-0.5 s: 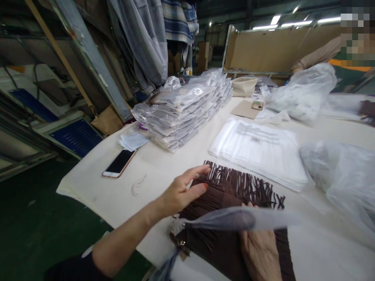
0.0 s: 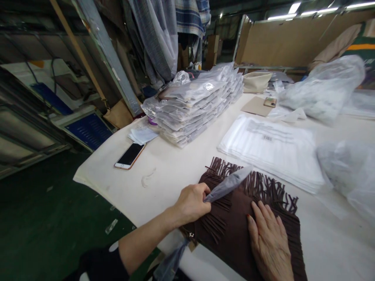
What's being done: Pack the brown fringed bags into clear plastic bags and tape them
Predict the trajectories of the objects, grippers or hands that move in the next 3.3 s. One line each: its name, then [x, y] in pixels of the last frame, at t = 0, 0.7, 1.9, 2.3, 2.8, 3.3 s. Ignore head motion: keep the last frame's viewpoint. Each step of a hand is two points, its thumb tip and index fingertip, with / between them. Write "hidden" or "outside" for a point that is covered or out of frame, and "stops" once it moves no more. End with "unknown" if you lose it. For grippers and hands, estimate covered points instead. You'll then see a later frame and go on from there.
left hand: [209, 204]/[212, 197] [187, 197]/[180, 204] [181, 192]/[182, 196] [231, 231]/[227, 231] [178, 231]/[178, 226] [169, 227]/[171, 225]
right hand: [251, 225]/[249, 207] [256, 230]/[247, 218] [253, 228]/[248, 212] [252, 226]/[250, 207] [252, 228]/[247, 212] [254, 230]/[245, 215]

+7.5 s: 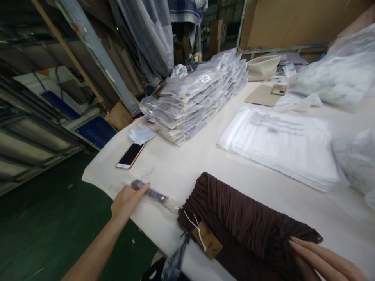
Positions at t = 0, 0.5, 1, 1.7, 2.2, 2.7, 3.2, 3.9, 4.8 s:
brown fringed bag: [243, 233] [250, 248] [249, 242] [249, 217] hidden hidden hidden hidden hidden
left hand: [149, 185]/[138, 195] [180, 229]/[184, 217] [174, 230]/[180, 221] [229, 189]/[237, 193] [247, 143]/[247, 144] [249, 146]/[249, 142] [259, 151]/[262, 144] [257, 140]/[257, 145] [259, 143]/[254, 146]

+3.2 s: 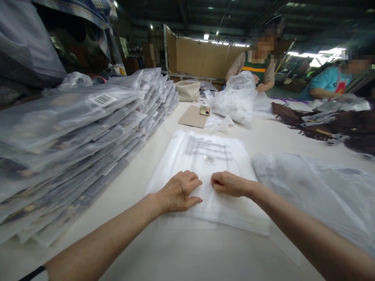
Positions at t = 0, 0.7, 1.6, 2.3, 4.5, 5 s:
clear plastic bag with barcode: [208, 172] [209, 172] [209, 175] [203, 196] hidden outside
left hand: [199, 202]/[200, 188] [193, 183]/[195, 189] [196, 189]/[192, 196] [144, 212]/[147, 217] unknown
right hand: [218, 187]/[215, 190] [219, 187]/[217, 188] [214, 197]/[223, 202] [272, 235]/[258, 221] unknown

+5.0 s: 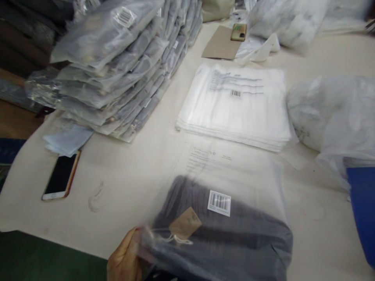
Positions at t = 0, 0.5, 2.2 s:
brown fringed bag: [220, 234] [223, 212] [248, 197]
clear plastic bag with barcode: [217, 207] [221, 198] [242, 182]
left hand: [141, 230]/[149, 228] [162, 215]/[162, 221] [209, 175]/[207, 179]

